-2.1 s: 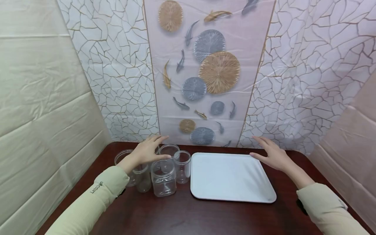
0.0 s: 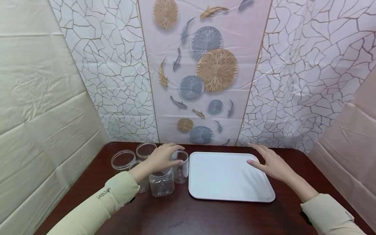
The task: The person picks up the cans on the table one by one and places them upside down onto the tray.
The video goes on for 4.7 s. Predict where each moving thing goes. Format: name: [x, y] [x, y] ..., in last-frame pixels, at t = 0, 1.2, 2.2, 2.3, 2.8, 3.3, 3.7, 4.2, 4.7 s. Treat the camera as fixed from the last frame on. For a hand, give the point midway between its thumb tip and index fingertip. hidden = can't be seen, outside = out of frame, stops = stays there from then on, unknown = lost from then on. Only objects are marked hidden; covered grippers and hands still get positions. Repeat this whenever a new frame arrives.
tall slim clear plastic jar: [181, 168] [181, 167] [181, 160] [181, 158] [188, 150] [193, 141] [199, 136] [203, 134] [211, 138]
left hand: [188, 154] [190, 160] [190, 153] [190, 152] [193, 144] [193, 134] [193, 131] [193, 129] [199, 134]
right hand: [251, 152] [246, 152] [246, 151] [247, 151] [247, 148] [246, 143] [246, 138] [242, 134] [238, 136]

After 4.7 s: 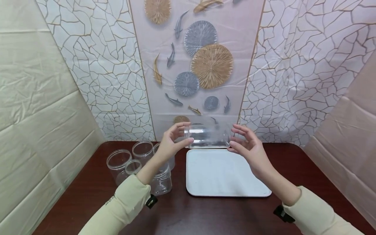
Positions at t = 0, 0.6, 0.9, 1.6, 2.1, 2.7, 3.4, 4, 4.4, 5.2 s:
tall slim clear plastic jar: [207, 136] [212, 143] [213, 144] [221, 144] [225, 139] [230, 137] [235, 136] [239, 133] [242, 132] [244, 140]
square clear plastic jar with label: [159, 178] [159, 178] [159, 178] [159, 178] [159, 178] [156, 175] [146, 172] stops
small narrow clear plastic jar: [136, 176] [136, 176] [136, 176] [136, 176] [136, 176] [136, 176] [125, 182] stops
left hand: [195, 132] [199, 139] [200, 140] [197, 145] [200, 154] [200, 168] [194, 174] [194, 177] stops
right hand: [234, 133] [235, 138] [235, 139] [242, 137] [245, 133] [250, 131] [254, 129] [256, 126] [257, 124] [249, 128]

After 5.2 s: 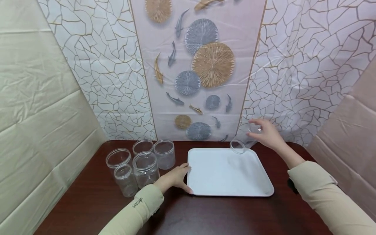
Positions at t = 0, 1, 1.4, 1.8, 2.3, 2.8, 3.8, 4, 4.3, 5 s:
tall slim clear plastic jar: [246, 139] [251, 140] [250, 143] [251, 146] stops
right hand: [251, 127] [249, 130] [247, 134] [249, 137] [248, 136] [249, 137] [248, 135] [248, 131] [249, 128] [240, 132]

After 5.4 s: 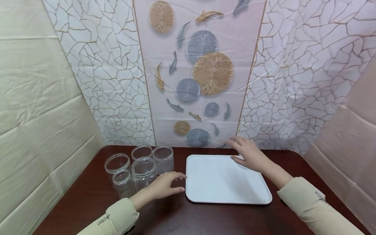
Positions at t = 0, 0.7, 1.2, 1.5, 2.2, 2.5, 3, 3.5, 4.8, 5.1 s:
square clear plastic jar with label: [145, 177] [145, 177] [145, 177] [145, 177] [145, 177] [145, 177] [145, 177] [145, 177] [173, 170] [180, 161]
left hand: [190, 182] [181, 178] [173, 168] [168, 163] [160, 165] [158, 167] [157, 168] [156, 168] [179, 160] [181, 153]
right hand: [231, 149] [221, 170] [223, 178] [225, 179] [224, 179] [224, 179] [224, 179] [221, 178] [223, 168] [224, 164]

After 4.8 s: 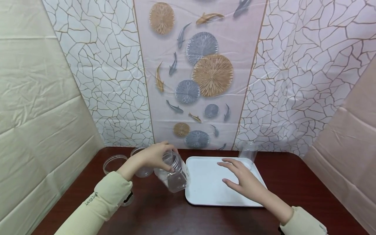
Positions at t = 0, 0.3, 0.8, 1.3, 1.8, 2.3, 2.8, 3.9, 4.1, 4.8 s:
square clear plastic jar with label: [173, 172] [180, 163] [188, 150] [194, 145] [205, 150] [208, 153] [209, 157] [221, 158] [227, 159] [231, 161]
left hand: [179, 162] [181, 155] [182, 143] [182, 138] [190, 142] [192, 145] [193, 149] [195, 162] [196, 166] [199, 177]
right hand: [223, 170] [224, 166] [227, 157] [232, 149] [229, 146] [228, 149] [229, 154] [237, 147] [237, 147] [239, 149]

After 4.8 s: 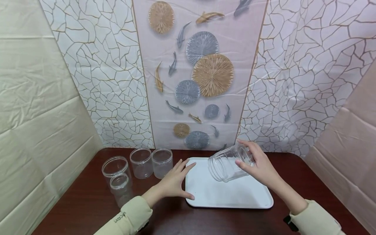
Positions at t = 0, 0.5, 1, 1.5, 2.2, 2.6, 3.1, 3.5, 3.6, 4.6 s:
square clear plastic jar with label: [231, 163] [232, 164] [232, 165] [233, 165] [235, 167] [243, 168] [251, 172] [254, 175] [255, 175] [257, 181]
left hand: [199, 179] [197, 185] [196, 185] [195, 185] stops
right hand: [240, 151] [240, 152] [239, 153] [239, 153] [235, 156] [241, 156] [246, 157] [249, 159] [249, 159] [251, 164]

